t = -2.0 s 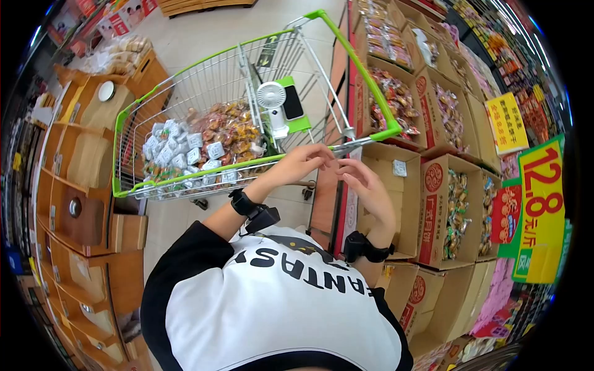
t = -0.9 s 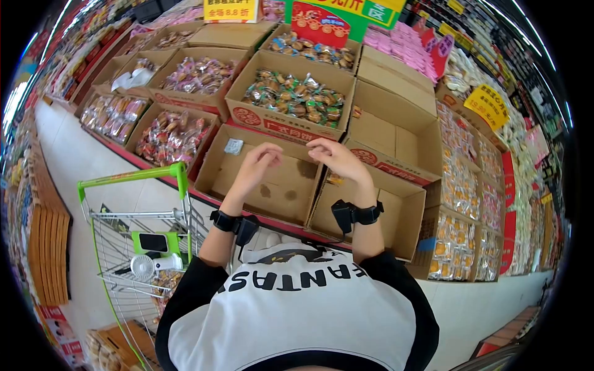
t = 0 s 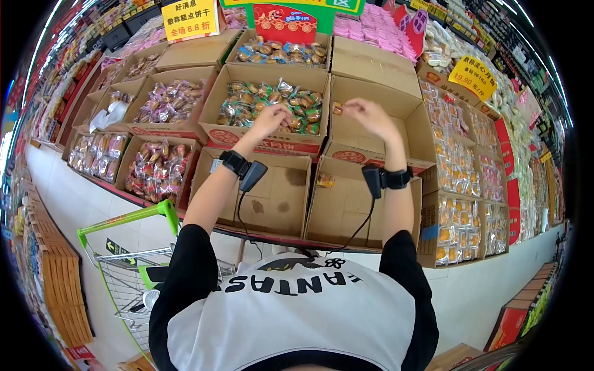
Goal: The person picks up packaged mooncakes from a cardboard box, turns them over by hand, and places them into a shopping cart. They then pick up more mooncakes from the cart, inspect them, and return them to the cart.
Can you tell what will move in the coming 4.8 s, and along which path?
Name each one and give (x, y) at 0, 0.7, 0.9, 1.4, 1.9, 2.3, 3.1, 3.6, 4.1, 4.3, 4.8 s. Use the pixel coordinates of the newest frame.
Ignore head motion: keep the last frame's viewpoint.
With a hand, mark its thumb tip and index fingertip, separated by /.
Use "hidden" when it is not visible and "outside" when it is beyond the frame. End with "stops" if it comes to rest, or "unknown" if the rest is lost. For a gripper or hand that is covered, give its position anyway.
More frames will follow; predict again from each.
left hand: (284, 110)/(290, 113) (286, 111)/(289, 110) (291, 109)/(292, 105) (292, 112)/(293, 107) (290, 114)/(290, 109) (286, 111)/(287, 110) (275, 107)/(270, 103) (281, 119)/(282, 113) (282, 110)/(284, 106) (284, 105)/(283, 99) (280, 99)/(275, 84)
right hand: (347, 109)/(348, 105) (298, 112)/(303, 118) (296, 119)/(301, 124) (295, 121)/(297, 122) (302, 121)/(299, 117) (295, 120)/(297, 117) (298, 120)/(303, 113) (294, 125)/(298, 127) (287, 124)/(293, 125) (290, 120)/(294, 118) (294, 112)/(297, 102)

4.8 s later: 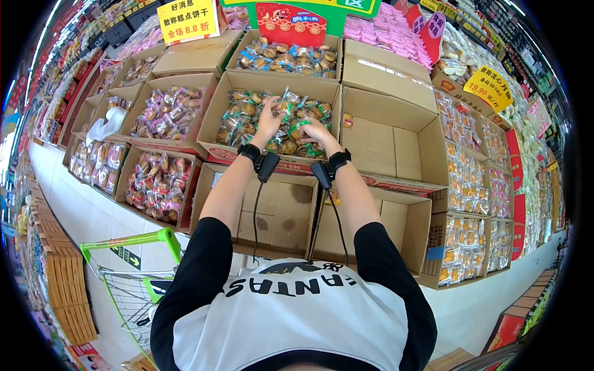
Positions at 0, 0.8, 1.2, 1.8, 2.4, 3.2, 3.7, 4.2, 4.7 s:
bunch of green-wrapped mooncakes: (291, 128) (265, 129) (240, 183) (210, 235) (181, 274) (204, 356) (194, 356) outside outside
left hand: (286, 113)/(280, 96) (246, 136)/(236, 108) (213, 190)/(201, 158) (196, 243)/(185, 220) (173, 283)/(161, 270) (210, 368)/(196, 362) (196, 366)/(183, 358) outside outside
right hand: (301, 128)/(304, 115) (288, 127)/(285, 120) (270, 166)/(250, 166) (214, 241)/(202, 214) (187, 286)/(168, 260) (215, 359)/(192, 351) (203, 360)/(182, 351) outside outside

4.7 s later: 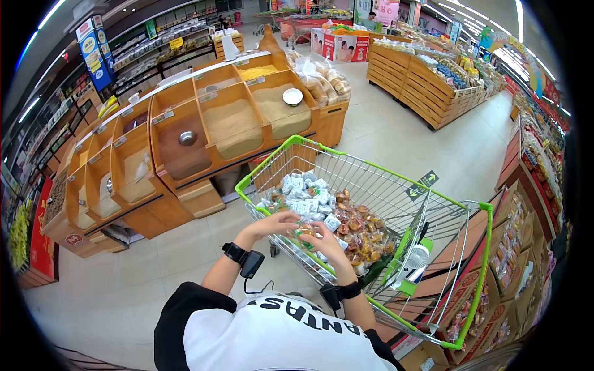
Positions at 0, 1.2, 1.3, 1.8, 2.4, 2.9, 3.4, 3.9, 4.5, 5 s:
bunch of green-wrapped mooncakes: (303, 230) (300, 195) (287, 214) (287, 214) (287, 214) (287, 214) hidden hidden hidden hidden
left hand: (297, 226)/(302, 219) (290, 188)/(290, 189) (291, 198)/(290, 197) (311, 217)/(311, 216) (404, 272)/(403, 271) (430, 356)/(433, 355) outside outside unknown
right hand: (302, 234)/(309, 223) (303, 201)/(314, 186) (307, 211)/(311, 202) (321, 225)/(321, 219) (391, 292)/(395, 287) outside/(422, 370) outside unknown

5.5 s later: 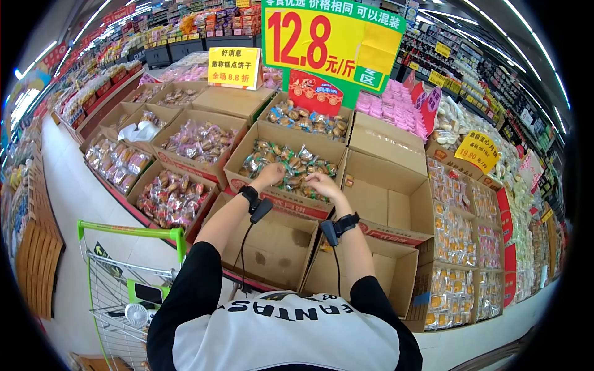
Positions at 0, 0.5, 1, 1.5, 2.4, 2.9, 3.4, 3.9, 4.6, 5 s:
bunch of green-wrapped mooncakes: hidden hidden hidden hidden (294, 178) (295, 179) (302, 181) (305, 182) (306, 181) (301, 180)
left hand: (284, 169)/(281, 171) (285, 183)/(281, 182) (283, 186)/(283, 183) (281, 189)/(280, 180) (286, 173)/(288, 173) (290, 168)/(292, 166) (284, 187)/(281, 187) (283, 187)/(282, 185) (284, 190)/(285, 190) (290, 176)/(293, 169)

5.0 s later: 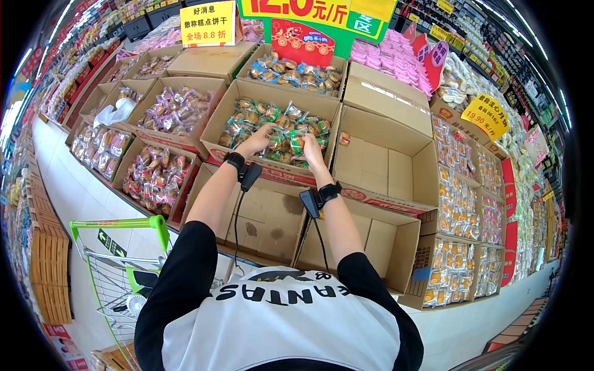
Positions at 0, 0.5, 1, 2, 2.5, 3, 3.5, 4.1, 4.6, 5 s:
bunch of green-wrapped mooncakes: (289, 142) (288, 140) (288, 138) (281, 136) (280, 135) (283, 137) (279, 138) (278, 136) (278, 142) (282, 146)
left hand: (276, 139)/(279, 130) (276, 137)/(276, 128) (279, 137)/(278, 132) (275, 137)/(276, 124) (277, 136)/(276, 126) (276, 127)/(277, 129) (272, 126)/(268, 130) (267, 122)/(263, 126) (269, 125)/(269, 128) (276, 131)/(275, 134)
right hand: (305, 135)/(300, 135) (297, 138)/(299, 135) (291, 144)/(295, 136) (285, 147)/(281, 144) (286, 141)/(287, 142) (286, 146)/(288, 147) (286, 147)/(287, 148) (290, 141)/(290, 137) (287, 153)/(293, 135) (287, 151)/(289, 137)

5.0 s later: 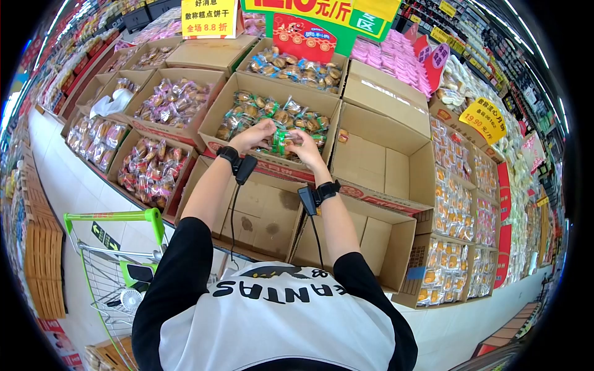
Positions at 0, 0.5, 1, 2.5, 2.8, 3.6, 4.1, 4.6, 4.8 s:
bunch of green-wrapped mooncakes: (280, 141) (281, 133) (270, 138) (144, 333) (174, 348) outside outside stops
left hand: (275, 125)/(274, 128) (275, 117)/(274, 120) (268, 157)/(257, 120) (151, 346)/(136, 342) (174, 363)/(171, 358) outside (139, 348)/(138, 343) unknown
right hand: (286, 146)/(288, 132) (285, 138)/(293, 126) (279, 153)/(290, 135) (144, 338)/(129, 325) (170, 351)/(163, 344) (175, 357)/(166, 357) (192, 338)/(190, 339) (178, 305)/(176, 305) (186, 288)/(184, 286)

